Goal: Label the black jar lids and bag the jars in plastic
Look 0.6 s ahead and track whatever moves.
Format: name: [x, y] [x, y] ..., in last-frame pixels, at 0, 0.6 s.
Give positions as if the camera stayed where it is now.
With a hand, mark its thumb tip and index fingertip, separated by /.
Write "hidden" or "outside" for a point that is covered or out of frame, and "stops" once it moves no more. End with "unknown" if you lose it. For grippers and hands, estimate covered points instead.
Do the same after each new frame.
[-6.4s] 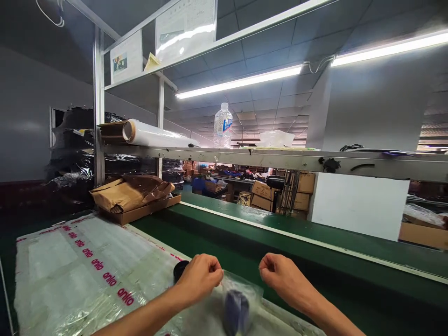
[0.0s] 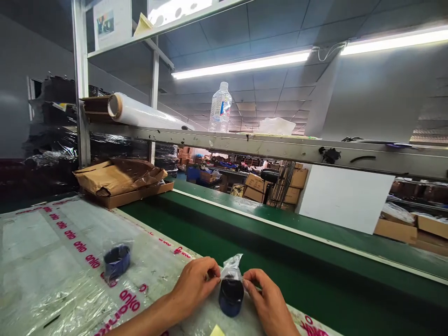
left hand: [215, 279]/[219, 280] [211, 292]/[215, 301]
right hand: [246, 280]/[243, 286] [253, 309]/[244, 310]

